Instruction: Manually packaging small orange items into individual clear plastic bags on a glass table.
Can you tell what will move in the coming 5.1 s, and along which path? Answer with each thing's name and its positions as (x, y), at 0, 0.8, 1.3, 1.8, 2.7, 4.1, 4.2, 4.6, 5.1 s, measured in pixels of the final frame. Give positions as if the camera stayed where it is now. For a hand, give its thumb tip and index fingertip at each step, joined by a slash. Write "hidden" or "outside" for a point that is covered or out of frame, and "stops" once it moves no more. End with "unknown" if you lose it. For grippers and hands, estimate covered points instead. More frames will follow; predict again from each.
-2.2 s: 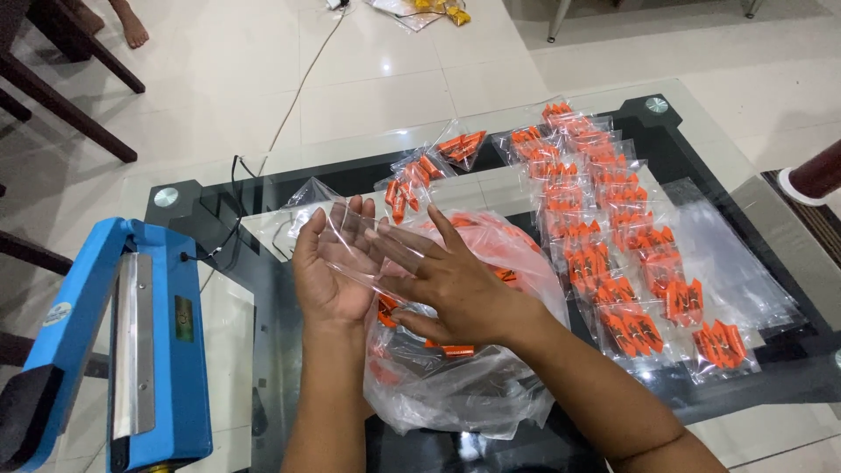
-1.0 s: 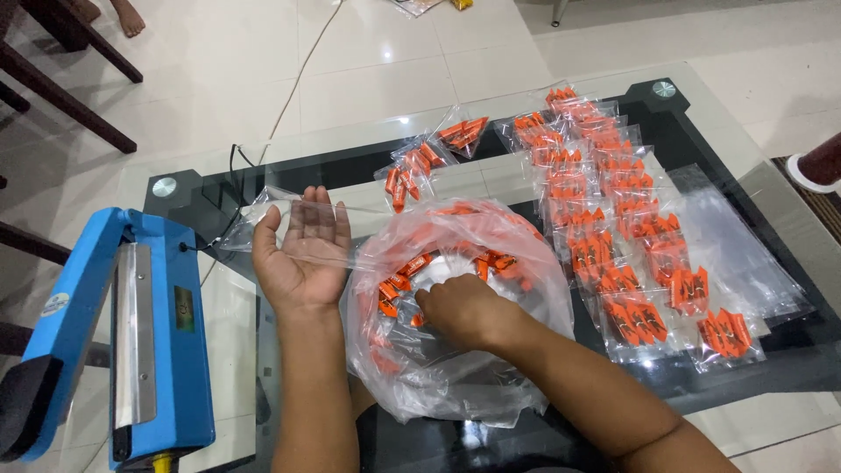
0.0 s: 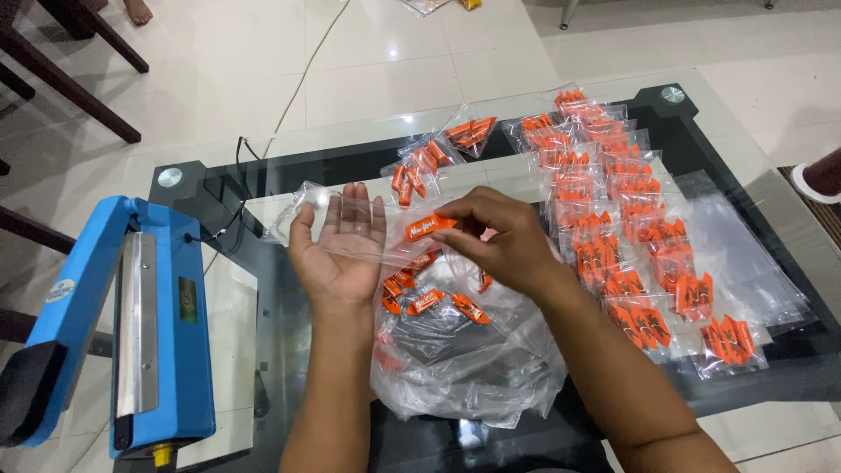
small clear plastic bag: (339, 229) (377, 223) (391, 216) (372, 215) (380, 211) (406, 215) stops
small orange packet: (428, 227) (416, 224) (412, 222) (388, 217) (380, 219) (403, 228) stops
left hand: (311, 207)/(335, 200) (362, 213)/(366, 200) (398, 211)/(381, 183) (371, 208)/(351, 179) (384, 201)/(362, 171) (387, 208)/(375, 181) (388, 209)/(375, 183) (394, 210)/(385, 185) (395, 209)/(385, 184)
right hand: (434, 235)/(435, 210) (441, 222)/(445, 220) (428, 224)/(426, 216) (429, 233)/(417, 204) (418, 244)/(404, 206) (431, 229)/(432, 212) (434, 229)/(430, 213) (432, 240)/(424, 207) (437, 238)/(424, 205)

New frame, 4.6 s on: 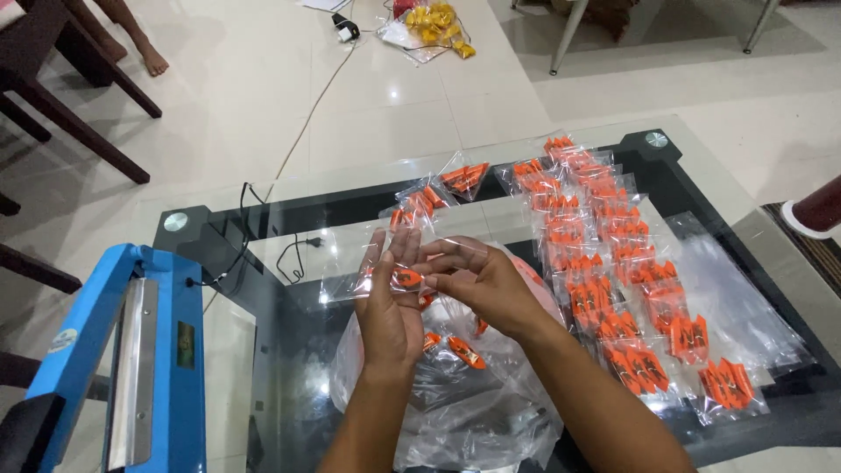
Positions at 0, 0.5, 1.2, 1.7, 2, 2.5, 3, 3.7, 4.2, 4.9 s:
small clear plastic bag: (405, 260) (405, 262) (401, 265) (345, 253) (336, 250) (357, 263) (351, 257) (346, 258) (351, 256) (353, 257)
small orange packet: (399, 277) (399, 277) (391, 279) (330, 274) (323, 273) (351, 275) (334, 273) (332, 272) (339, 272) (340, 273)
small orange packet: (465, 352) (465, 352) (465, 352) (465, 352) (465, 352) (465, 352) (465, 352) (465, 352) (463, 343) (459, 330)
left hand: (389, 258)/(381, 232) (391, 256)/(382, 231) (384, 255)/(386, 232) (315, 255)/(315, 238) (309, 255)/(309, 240) (336, 255)/(336, 236) (319, 253)/(321, 234) (317, 252)/(322, 235) (325, 253)/(331, 234) (327, 253)/(334, 235)
right hand: (426, 286)/(419, 254) (431, 284)/(419, 252) (436, 278)/(420, 266) (424, 235)/(419, 189) (406, 201)/(395, 155) (402, 283)/(391, 259) (448, 254)/(442, 237) (485, 311)/(476, 308) (449, 347)/(451, 334) (456, 320)/(449, 315)

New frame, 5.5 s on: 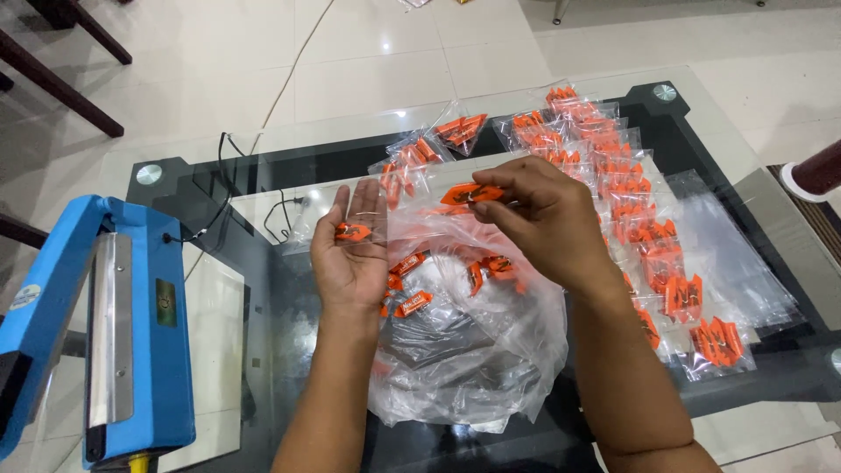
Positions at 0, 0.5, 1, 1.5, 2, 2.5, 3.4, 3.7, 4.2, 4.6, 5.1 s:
small clear plastic bag: (374, 217) (410, 219) (422, 223) (426, 219) (413, 206) (410, 206) (404, 216) (403, 217) (408, 216) stops
small orange packet: (351, 231) (377, 233) (398, 236) (404, 231) (369, 222) (380, 223) (377, 233) (378, 235) (388, 237) stops
small orange packet: (473, 194) (456, 210) (434, 214) (434, 217) (393, 201) (406, 206) (391, 209) stops
left hand: (338, 209)/(346, 190) (366, 209)/(378, 191) (390, 209)/(401, 193) (405, 212)/(411, 194) (372, 204)/(364, 181) (387, 205)/(369, 170) (387, 206)/(365, 180) (389, 205)/(371, 182) (398, 210)/(385, 190) (394, 209)/(386, 191) (390, 207)/(383, 194)
right hand: (483, 206)/(478, 174) (464, 220)/(463, 197) (446, 224)/(439, 205) (451, 227)/(446, 214) (475, 181)/(474, 196) (439, 221)/(431, 196) (423, 236)/(409, 209) (430, 226)/(416, 207) (434, 235)/(415, 209) (441, 229)/(419, 210) (442, 229)/(419, 211)

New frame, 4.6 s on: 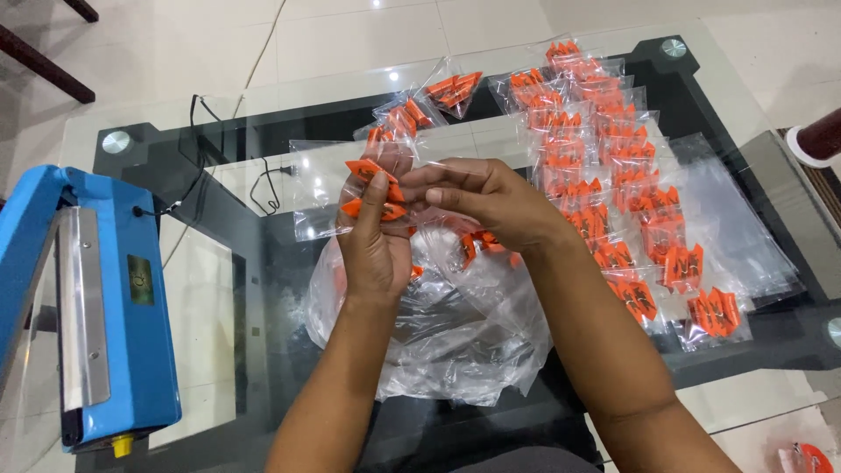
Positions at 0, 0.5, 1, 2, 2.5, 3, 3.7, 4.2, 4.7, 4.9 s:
small clear plastic bag: (397, 185) (396, 186) (397, 188) (399, 195) (399, 196) (399, 197) (398, 194) (410, 190) (415, 183) (430, 176)
small orange packet: (373, 209) (371, 210) (373, 211) (374, 219) (374, 220) (374, 221) (374, 218) (386, 217) (392, 214) (405, 206)
small orange packet: (374, 179) (370, 178) (370, 179) (367, 190) (366, 191) (366, 191) (363, 190) (370, 196) (382, 196) (395, 190)
left hand: (378, 176)/(369, 157) (374, 174)/(365, 160) (375, 175)/(368, 160) (373, 176)/(373, 162) (365, 176)/(370, 161) (368, 173)/(376, 160) (365, 174)/(372, 160) (371, 175)/(376, 165) (366, 176)/(377, 164) (383, 178)/(389, 157)
right hand: (429, 198)/(405, 178) (430, 198)/(405, 178) (429, 193)/(400, 170) (429, 196)/(396, 182) (435, 186)/(402, 178) (429, 190)/(394, 183) (430, 189)/(399, 184) (435, 183)/(411, 179) (445, 176)/(421, 172) (461, 164)/(437, 160)

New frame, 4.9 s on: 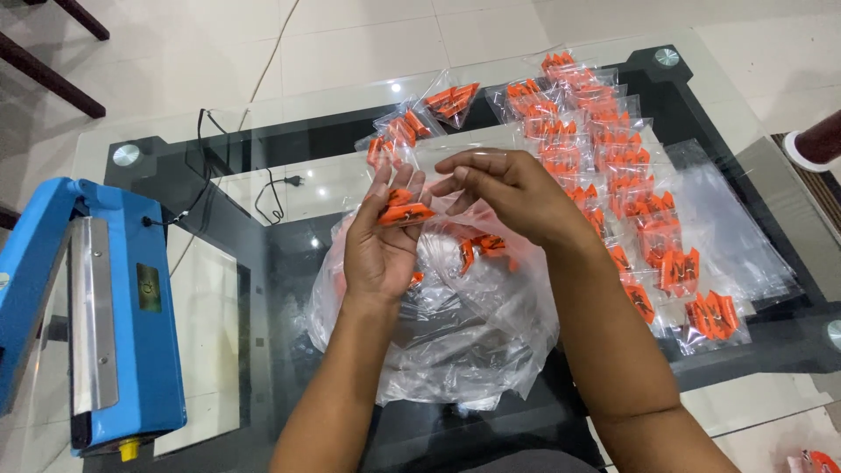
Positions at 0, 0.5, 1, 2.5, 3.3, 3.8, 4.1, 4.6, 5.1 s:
small orange packet: (396, 198) (386, 188) (385, 191) (375, 203) (369, 212) (380, 205) stops
left hand: (384, 188)/(389, 167) (398, 193)/(382, 159) (407, 196)/(380, 153) (397, 192)/(389, 168) (391, 192)/(386, 181) (375, 190)/(377, 172) (390, 187)/(390, 166) (390, 190)/(390, 166) (389, 192)/(390, 174)
right hand: (458, 173)/(435, 169) (459, 188)/(449, 151) (461, 209)/(436, 192) (446, 213)/(414, 184) (441, 221)/(410, 189) (466, 191)/(443, 181) (455, 205)/(440, 195) (455, 212)/(430, 184) (470, 201)/(443, 180)

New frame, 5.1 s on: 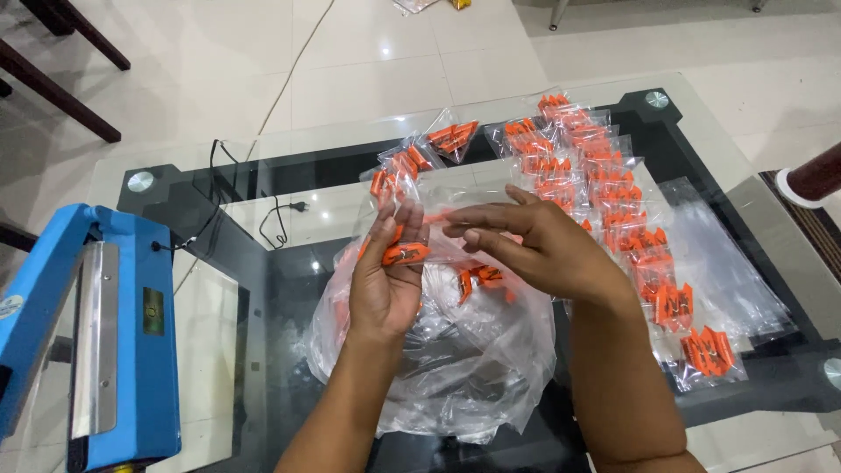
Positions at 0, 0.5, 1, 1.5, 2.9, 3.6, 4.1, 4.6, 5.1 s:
small clear plastic bag: (428, 226) (433, 227) (430, 228) (366, 196) (375, 208) (419, 230) (425, 230) (428, 230) (421, 227)
small orange packet: (405, 254) (409, 253) (411, 252) (346, 238) (350, 239) (375, 247) (382, 249) (397, 254) (396, 254)
small orange packet: (381, 239) (386, 239) (380, 241) (332, 222) (336, 223) (367, 229) (375, 230) (387, 235) (388, 238)
small orange packet: (412, 311) (412, 311) (412, 311) (412, 311) (482, 202) (479, 221) (493, 223) (439, 228) (423, 213)
left hand: (390, 223)/(392, 205) (393, 224)/(396, 204) (394, 224)/(397, 203) (322, 208)/(326, 193) (327, 209)/(333, 193) (366, 211)/(376, 193) (374, 213)/(384, 197) (392, 220)/(393, 204) (380, 216)/(391, 205)
right hand: (467, 235)/(441, 215) (469, 250)/(449, 227) (466, 251)/(441, 229) (530, 200)/(526, 182) (485, 206)/(472, 178) (498, 234)/(495, 208) (509, 232)/(506, 216) (454, 237)/(445, 224) (457, 218)/(448, 216)

